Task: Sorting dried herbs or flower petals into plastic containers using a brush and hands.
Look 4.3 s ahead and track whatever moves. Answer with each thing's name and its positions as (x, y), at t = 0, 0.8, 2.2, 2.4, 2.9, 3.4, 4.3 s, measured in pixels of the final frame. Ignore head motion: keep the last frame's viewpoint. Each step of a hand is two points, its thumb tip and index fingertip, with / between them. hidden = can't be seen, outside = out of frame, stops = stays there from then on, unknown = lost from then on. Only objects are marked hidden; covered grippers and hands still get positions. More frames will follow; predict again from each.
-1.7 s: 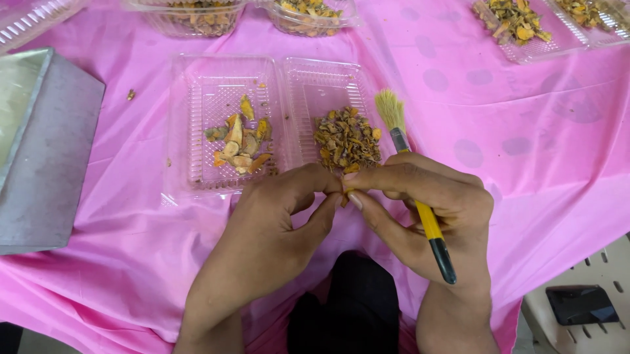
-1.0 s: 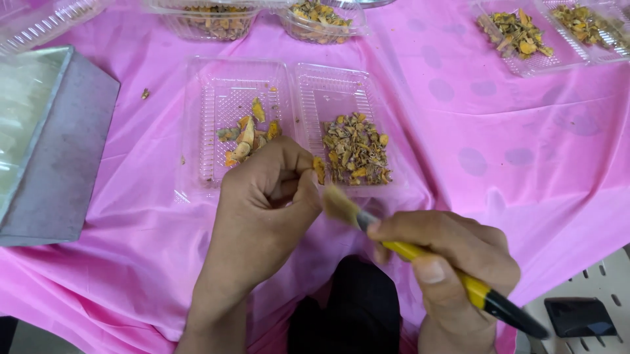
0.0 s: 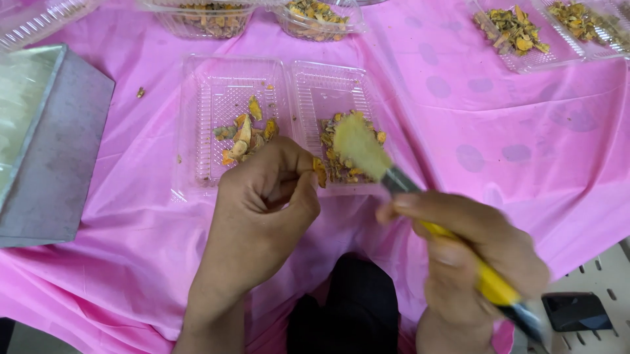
yellow-handled paintbrush: (438, 231) (393, 193) (392, 255) (425, 165) (410, 123) (410, 136) (435, 246)
orange dried herb slice: (320, 172) (355, 192) (294, 148) (264, 130) hidden hidden hidden
small thin dried herb piece: hidden hidden hidden hidden hidden (354, 131) (339, 175)
left hand: (312, 179)/(304, 195) (348, 206)/(350, 205) (289, 162)/(289, 171) (259, 151)/(264, 145) (333, 191)/(317, 188) (339, 186)/(330, 186) (338, 188)/(337, 193)
right hand: (442, 236)/(417, 197) (366, 192)/(367, 178) (355, 231)/(343, 213) (400, 147)/(384, 135) (382, 144)/(376, 137) (357, 136)/(361, 134) (409, 248)/(433, 197)

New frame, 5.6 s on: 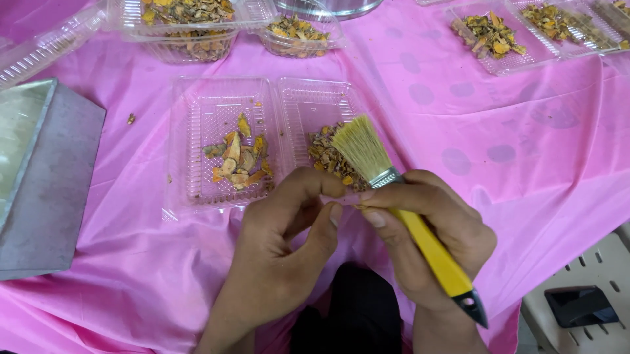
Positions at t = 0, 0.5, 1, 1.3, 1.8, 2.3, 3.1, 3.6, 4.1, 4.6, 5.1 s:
yellow-handled paintbrush: (411, 218) (445, 231) (402, 260) (444, 183) (383, 170) (402, 182) (440, 249) (423, 255) (403, 216) (405, 218) (410, 259)
small thin dried herb piece: (358, 206) (338, 198) (314, 190) (246, 159) hidden hidden hidden hidden hidden hidden hidden
bright orange dried herb chip: (348, 180) (348, 180) (348, 180) (348, 180) (344, 180) (337, 181) (323, 187) (326, 190) (350, 195) (348, 198) (329, 190)
left hand: (338, 209)/(346, 199) (331, 208)/(329, 221) (311, 195)/(316, 207) (249, 175)/(251, 183) (296, 215)/(316, 210) (321, 191)/(328, 190) (315, 197)/(308, 208) (318, 197)/(309, 211) (340, 201)/(330, 219) (341, 215)/(339, 220) (325, 206)/(318, 209)
right hand: (369, 208)/(369, 195) (413, 221)/(443, 179) (367, 261)/(368, 224) (415, 162)/(394, 160) (360, 183)/(344, 178) (342, 187)/(351, 177) (403, 222)/(413, 196) (386, 233)/(375, 218) (356, 200)/(360, 186) (352, 200)/(355, 187) (362, 241)/(362, 220)

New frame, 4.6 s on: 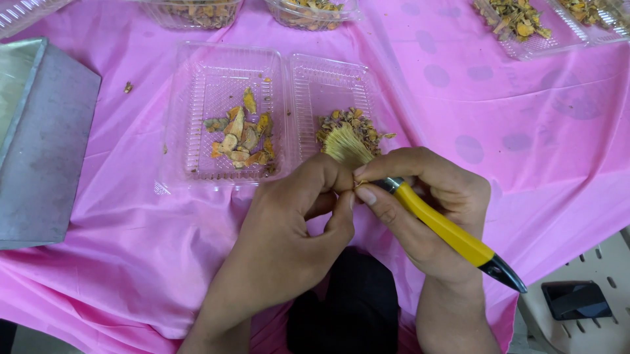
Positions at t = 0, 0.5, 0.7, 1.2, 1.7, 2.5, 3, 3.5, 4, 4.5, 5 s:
yellow-handled paintbrush: (419, 207) (422, 251) (426, 253) (405, 176) (388, 170) (426, 174) (419, 202) (441, 241) (468, 244) (423, 216) (439, 210)
bright orange dried herb chip: (356, 184) (334, 175) (328, 173) hidden hidden hidden hidden hidden hidden hidden hidden
small tan dried herb piece: hidden hidden hidden hidden hidden (357, 164) (356, 169) (343, 166) (344, 169) (359, 181) (373, 188)
left hand: (350, 202)/(348, 207) (333, 192)/(326, 194) (329, 192)/(321, 194) (258, 180)/(280, 146) (315, 176)/(314, 187) (351, 181)/(357, 178) (353, 183)/(351, 193) (341, 179)/(330, 198) (334, 177)/(330, 195) (353, 190)/(345, 212) (365, 200)/(369, 207)
right hand: (363, 186)/(367, 172) (371, 229)/(373, 207) (379, 236)/(384, 202) (379, 157)/(357, 162) (358, 170)/(342, 166) (381, 150)/(379, 145) (377, 182)/(376, 183) (398, 217)/(411, 187) (426, 220)/(436, 195) (370, 200)/(377, 175) (389, 188)/(383, 176)

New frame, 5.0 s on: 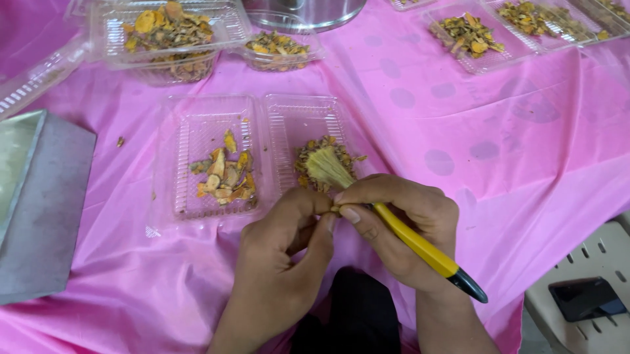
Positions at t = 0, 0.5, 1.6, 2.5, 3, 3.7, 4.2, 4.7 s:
yellow-handled paintbrush: (392, 222) (391, 273) (349, 182) (382, 221) (387, 212) (402, 211) (414, 264) (382, 267)
small tan dried herb piece: (335, 208) (309, 199) hidden hidden hidden hidden hidden hidden
orange-brown dried herb sliver: hidden hidden (307, 186) (323, 206) (332, 199) (321, 193) (311, 198) (301, 193)
left hand: (331, 220)/(334, 226) (310, 213)/(299, 225) (269, 212)/(270, 221) (317, 195)/(315, 210) (334, 211)/(325, 226) (322, 201)/(317, 221) (310, 200)/(301, 220) (303, 202)/(287, 226)
right hand: (347, 208)/(341, 197) (346, 250)/(338, 240) (312, 190)/(309, 185) (337, 213)/(332, 199) (340, 200)/(340, 193) (361, 195)/(374, 179) (377, 239)/(361, 227) (355, 243)/(337, 235)

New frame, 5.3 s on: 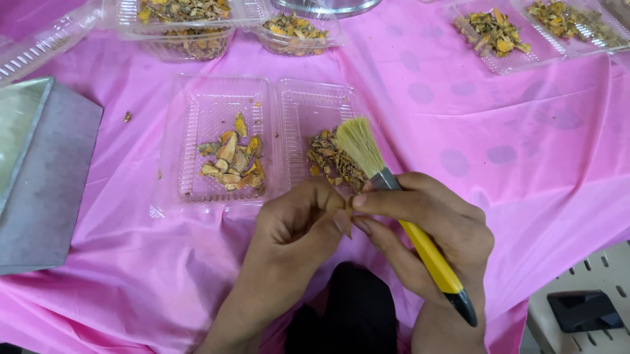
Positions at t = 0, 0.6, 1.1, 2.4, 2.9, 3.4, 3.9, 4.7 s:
yellow-handled paintbrush: (407, 220) (416, 209) (400, 216) (434, 205) (352, 144) (381, 167) (375, 189) (413, 227)
orange-brown dried herb sliver: (349, 208) (372, 203) (353, 207) (253, 153) hidden hidden hidden hidden
small brown dried herb piece: hidden hidden hidden hidden hidden (322, 156) (324, 174) (321, 177)
left hand: (345, 214)/(341, 229) (356, 211)/(359, 215) (349, 224)/(343, 232) (256, 176)/(249, 182) (256, 168)/(256, 157) (312, 181)/(319, 176) (318, 187)/(327, 188) (315, 189)/(312, 194)
right hand: (358, 216)/(368, 202) (382, 208)/(375, 201) (366, 209)/(361, 202) (404, 182)/(381, 184) (329, 157)/(321, 157) (334, 156)/(331, 147) (331, 178)/(333, 164) (381, 218)/(391, 179)

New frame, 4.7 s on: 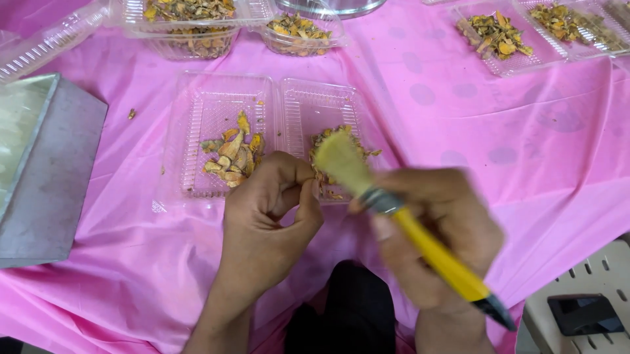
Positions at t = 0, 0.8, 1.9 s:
yellow-handled paintbrush: (408, 226) (375, 208) (423, 267)
small brown dried herb piece: (319, 177) (331, 184) (317, 184)
left hand: (313, 189)/(310, 194) (331, 187)/(324, 207) (313, 192)/(310, 207)
right hand: (377, 218)/(388, 179) (338, 195)/(348, 185) (381, 246)/(379, 223)

